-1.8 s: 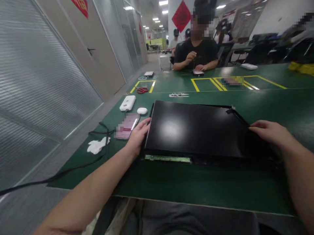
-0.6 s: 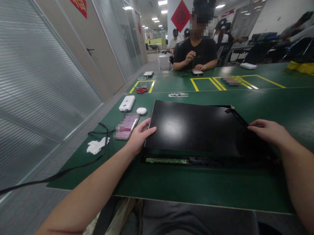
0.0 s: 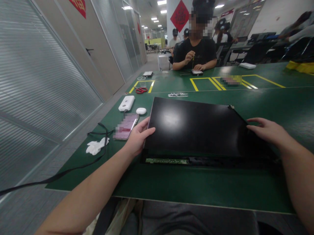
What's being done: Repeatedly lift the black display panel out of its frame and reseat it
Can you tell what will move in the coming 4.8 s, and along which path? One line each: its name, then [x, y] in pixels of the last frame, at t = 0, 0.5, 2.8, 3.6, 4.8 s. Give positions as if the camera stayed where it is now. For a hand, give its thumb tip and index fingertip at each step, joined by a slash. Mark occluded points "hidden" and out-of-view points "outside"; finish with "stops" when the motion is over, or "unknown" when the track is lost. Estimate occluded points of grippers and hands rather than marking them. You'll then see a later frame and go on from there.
black display panel: [198, 125] [198, 123] hidden [270, 108] [248, 105]
left hand: [158, 129]/[157, 117] [157, 128]/[156, 114] [162, 142]/[166, 138] [162, 142]/[166, 138] [158, 130]/[156, 121]

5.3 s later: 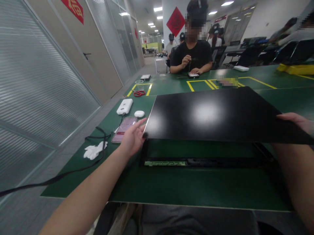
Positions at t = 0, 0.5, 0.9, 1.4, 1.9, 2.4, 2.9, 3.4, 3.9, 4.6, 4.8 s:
black display panel: [212, 114] [199, 122] [190, 125] [189, 126] [192, 128] [195, 129] stops
left hand: [143, 121]/[148, 120] [145, 126]/[150, 115] [142, 126]/[145, 113] [146, 127]/[146, 115] [150, 130]/[149, 118] [154, 132]/[153, 121] [155, 133]/[154, 123] [157, 134]/[156, 124] [156, 135]/[154, 125] [157, 135]/[153, 127] [156, 135]/[152, 127]

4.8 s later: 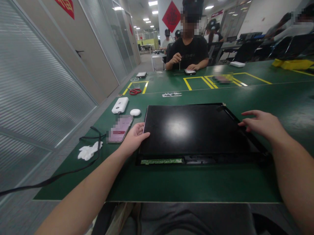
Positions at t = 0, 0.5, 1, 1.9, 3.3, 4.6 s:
left hand: [152, 133]/[148, 125] [150, 133]/[146, 125] [150, 137]/[149, 129] [150, 138]/[148, 130] [152, 157]/[158, 132] [153, 153]/[156, 136]

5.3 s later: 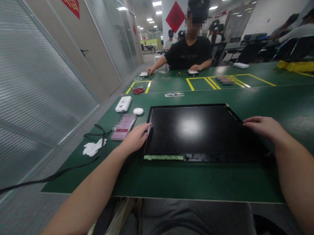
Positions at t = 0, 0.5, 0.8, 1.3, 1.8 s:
left hand: [146, 133]/[152, 124] [149, 128]/[148, 116] [148, 127]/[144, 118] [152, 126]/[147, 119] unknown

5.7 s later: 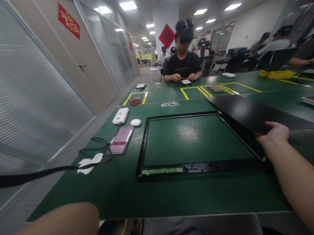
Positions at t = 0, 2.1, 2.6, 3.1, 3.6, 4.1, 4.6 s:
black display panel: [253, 113] hidden [257, 108] [223, 104] [194, 123] [187, 126] [188, 130]

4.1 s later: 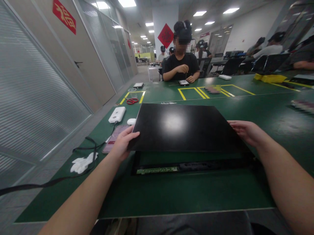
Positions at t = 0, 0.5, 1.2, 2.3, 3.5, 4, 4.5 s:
black display panel: [183, 127] [184, 131] [185, 133] stops
left hand: [142, 134]/[143, 126] [144, 137]/[143, 128] [144, 139]/[142, 133] [146, 141]/[146, 134] [147, 141]/[146, 132] [148, 142]/[147, 129] [148, 142]/[148, 129]
right hand: [230, 127]/[225, 122] [231, 125]/[234, 117] [231, 126]/[233, 119] unknown

